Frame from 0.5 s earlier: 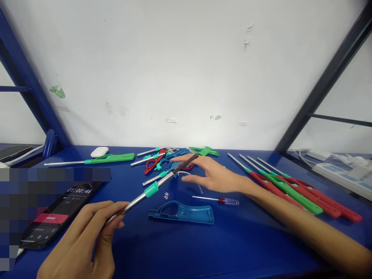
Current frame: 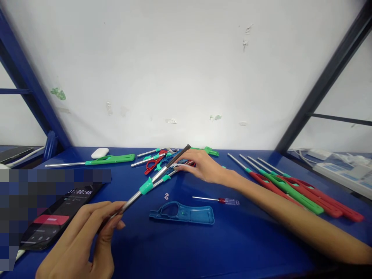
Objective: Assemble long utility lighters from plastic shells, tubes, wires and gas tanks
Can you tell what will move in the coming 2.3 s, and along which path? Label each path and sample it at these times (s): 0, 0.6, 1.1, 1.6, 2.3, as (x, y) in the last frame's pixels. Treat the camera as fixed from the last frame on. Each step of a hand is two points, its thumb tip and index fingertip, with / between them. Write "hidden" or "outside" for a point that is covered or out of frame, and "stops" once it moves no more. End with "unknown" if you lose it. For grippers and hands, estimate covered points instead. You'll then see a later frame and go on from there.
metal tube with teal collar and wires: hidden (139, 182) (140, 184) (142, 186) (154, 194)
blue plastic lighter shell half: (167, 164) (169, 169) (179, 172) (192, 179) (192, 181)
right hand: (175, 169)/(171, 167) (172, 166)/(165, 166) (180, 162)/(172, 164) (182, 164)/(177, 168) (196, 170)/(197, 183)

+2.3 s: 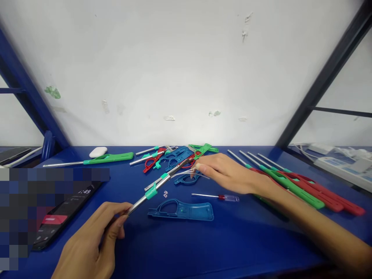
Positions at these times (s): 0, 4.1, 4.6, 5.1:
metal tube with teal collar and wires: (151, 192) (167, 208) stops
right hand: (194, 167)/(196, 181) (192, 190)/(185, 192) (194, 187)/(192, 195) (192, 187)/(194, 198)

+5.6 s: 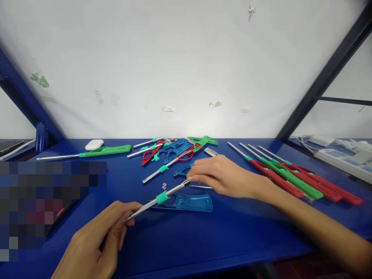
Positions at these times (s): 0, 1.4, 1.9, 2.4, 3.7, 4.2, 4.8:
metal tube with teal collar and wires: (162, 198) (159, 202) (159, 201) (161, 203) (155, 209) (147, 220) (134, 211)
right hand: (189, 178)/(187, 187) (190, 187)/(184, 191) (188, 184)/(189, 186) (187, 187)/(187, 190) (178, 196)/(178, 200) (194, 160)/(175, 185) (177, 200)/(180, 199)

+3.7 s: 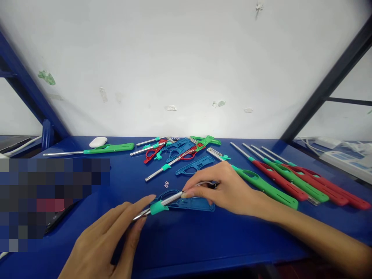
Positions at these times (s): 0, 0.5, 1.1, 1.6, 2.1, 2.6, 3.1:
metal tube with teal collar and wires: (158, 207) (150, 217) (137, 208) (131, 207) (128, 203) (123, 207) (135, 233)
blue plastic lighter shell half: (195, 165) (195, 165) (195, 165) (195, 165) (193, 168) (199, 168) (195, 232)
left hand: (141, 225)/(152, 198) (158, 217)/(167, 201) (147, 207)/(151, 195) (139, 203)/(148, 195) (138, 202)/(145, 192) (133, 207)/(142, 192) (145, 237)/(148, 219)
right hand: (181, 195)/(181, 198) (199, 159)/(178, 184) (180, 199)/(182, 198) (183, 222)/(182, 190) (198, 168)/(190, 162) (197, 180)/(195, 169) (197, 241)/(186, 221)

